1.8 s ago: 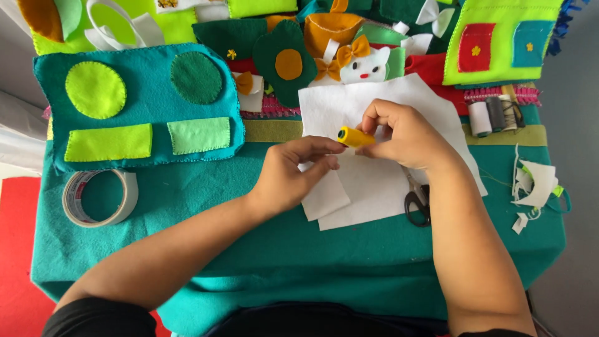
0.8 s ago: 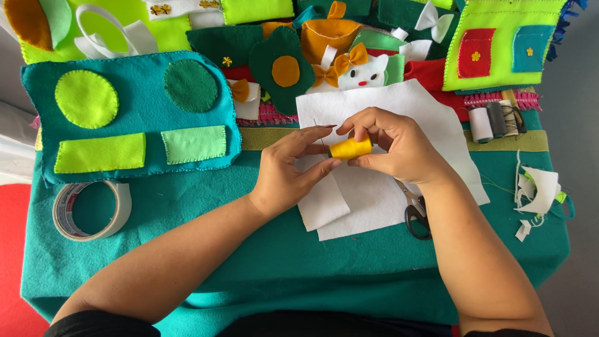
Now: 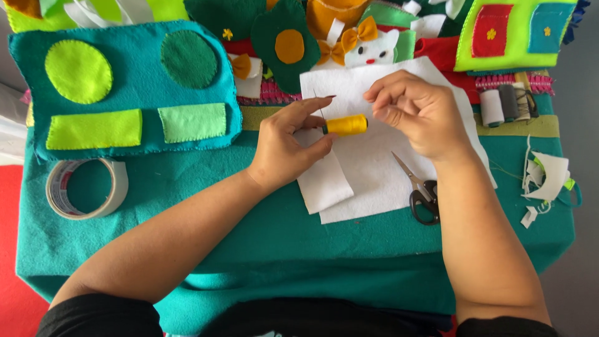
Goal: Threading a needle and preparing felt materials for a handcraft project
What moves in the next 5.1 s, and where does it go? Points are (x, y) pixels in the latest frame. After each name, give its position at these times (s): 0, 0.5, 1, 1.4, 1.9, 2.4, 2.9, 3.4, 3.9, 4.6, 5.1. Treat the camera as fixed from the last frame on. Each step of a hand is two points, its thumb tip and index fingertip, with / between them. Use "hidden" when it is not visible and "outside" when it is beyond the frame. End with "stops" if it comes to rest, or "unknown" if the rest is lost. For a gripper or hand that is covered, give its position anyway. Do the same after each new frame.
yellow thread spool: (345, 125) (336, 128) (341, 127) (337, 128) (327, 142) (331, 141) (330, 139) (327, 124) stops
sewing needle: (319, 105) (316, 114) (316, 113) (316, 112) (316, 110) (317, 116) (313, 114) (319, 116) (318, 134) hidden hidden
left hand: (333, 135)/(329, 99) (324, 135)/(325, 101) (330, 143)/(326, 99) (330, 143)/(322, 98) (335, 152)/(331, 106) (326, 154)/(331, 109) (330, 149)/(325, 106) (329, 139)/(332, 121) (328, 145)/(322, 130) (332, 142)/(330, 140) (329, 144)/(328, 143)
right hand: (372, 108)/(376, 107) (360, 125)/(364, 114) (352, 141)/(351, 118) (348, 144)/(349, 121) (366, 113)/(367, 116) (332, 144)/(336, 137) (337, 144)/(339, 143) (357, 128)/(359, 125) (344, 135)/(347, 124) (344, 135)/(343, 141) (346, 137)/(343, 143)

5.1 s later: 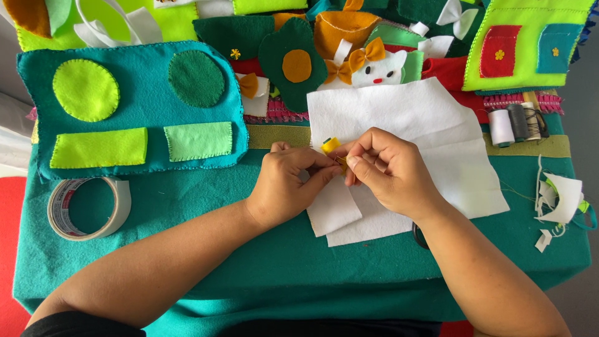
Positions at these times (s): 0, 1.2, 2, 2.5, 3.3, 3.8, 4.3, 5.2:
right hand: (352, 159)/(350, 166) (351, 159)/(349, 165) (353, 159)/(350, 165) (352, 159)/(349, 165) (348, 155)/(346, 163) (348, 153)/(344, 156) stops

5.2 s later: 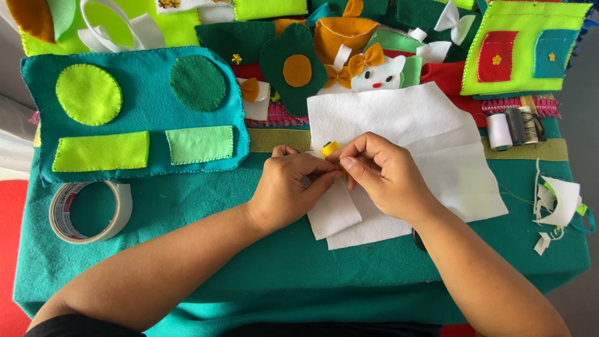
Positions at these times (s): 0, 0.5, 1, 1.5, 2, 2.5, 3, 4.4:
yellow thread spool: (332, 152) (332, 152) (332, 152) (332, 152) (332, 152) (236, 269) (226, 279) (399, 183)
black-handled scissors: (418, 240) (418, 240) (418, 240) (418, 240) (418, 240) (418, 240) (418, 240) (468, 209)
sewing needle: hidden hidden (331, 165) (329, 147) (356, 128) (380, 92) (405, 133) outside
length of yellow thread: hidden hidden (354, 154) (402, 145) hidden hidden hidden (409, 104)
left hand: (334, 173)/(334, 170) (336, 175)/(338, 171) (332, 169)/(334, 169) (325, 152)/(331, 152) (344, 128)/(344, 127) (368, 95)/(367, 101) (401, 145)/(393, 154) outside/(383, 22)
right hand: (345, 159)/(340, 161) (343, 161)/(338, 162) (390, 137)/(386, 138) (485, 104)/(483, 107) (384, 224)/(382, 212) (239, 246)/(256, 210) (222, 273)/(231, 260) (454, 232)/(471, 211)

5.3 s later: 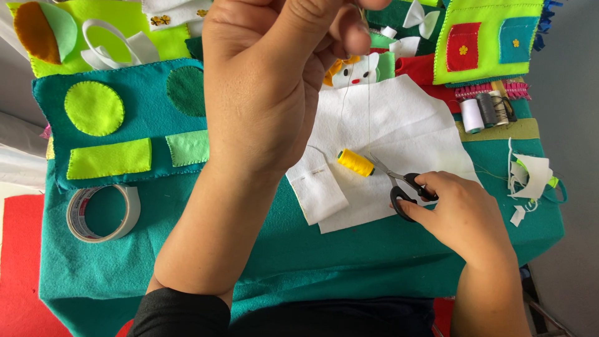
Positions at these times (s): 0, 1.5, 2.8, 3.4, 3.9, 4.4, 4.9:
black-handled scissors: (404, 186) (399, 195) (426, 155) stops
left hand: outside outside outside (389, 11)/(407, 2) (404, 19)/(433, 8) (384, 5)/outside (345, 1)/outside
right hand: (399, 205)/(416, 183) (398, 211)/(400, 201) unknown

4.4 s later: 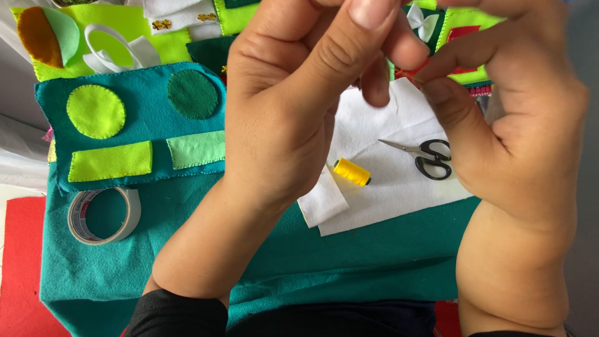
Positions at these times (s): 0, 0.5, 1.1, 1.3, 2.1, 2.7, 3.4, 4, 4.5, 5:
sewing needle: hidden hidden hidden hidden (329, 115) (340, 163) hidden hidden hidden hidden
length of yellow thread: hidden hidden (357, 115) hidden hidden (370, 102) (359, 124) hidden hidden (274, 155)
left hand: (376, 10)/(391, 4) (339, 7)/outside outside/(226, 13) outside/(264, 17) (322, 118)/(323, 131) (328, 160)/(337, 166) (321, 149)/(334, 128) (332, 150)/(339, 141) (292, 136)/(296, 110) (282, 135)/(289, 100)
right hand: (430, 63)/(426, 71) (397, 116)/(388, 116) (425, 106)/(436, 74) (467, 154)/(458, 152) (417, 68)/(402, 92) (363, 109)/(349, 132) (350, 135)/(340, 159) (368, 109)/(345, 101) (342, 128)/(334, 127) (305, 163)/(297, 141)

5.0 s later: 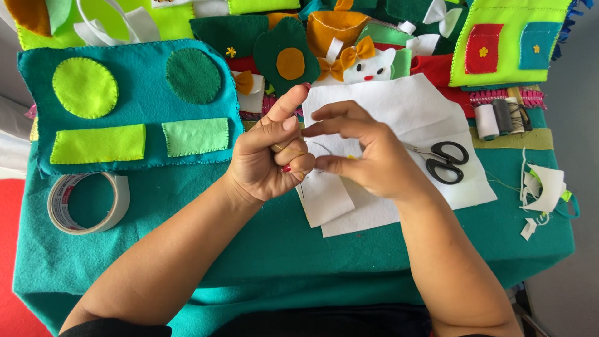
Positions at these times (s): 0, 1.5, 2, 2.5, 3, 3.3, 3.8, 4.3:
left hand: (292, 126)/(303, 87) (329, 129)/(338, 131) (331, 129)/(343, 114) (337, 136)/(349, 144) (340, 141)/(351, 144) (340, 139)/(353, 143) (340, 139)/(352, 143) (332, 128)/(348, 133)
right hand: (315, 158)/(307, 134) (346, 113)/(347, 109) (341, 112)/(341, 115) (361, 111)/(362, 104) (350, 123)/(349, 121) (370, 109)/(367, 111) (361, 115)/(358, 118) (370, 106)/(367, 101)

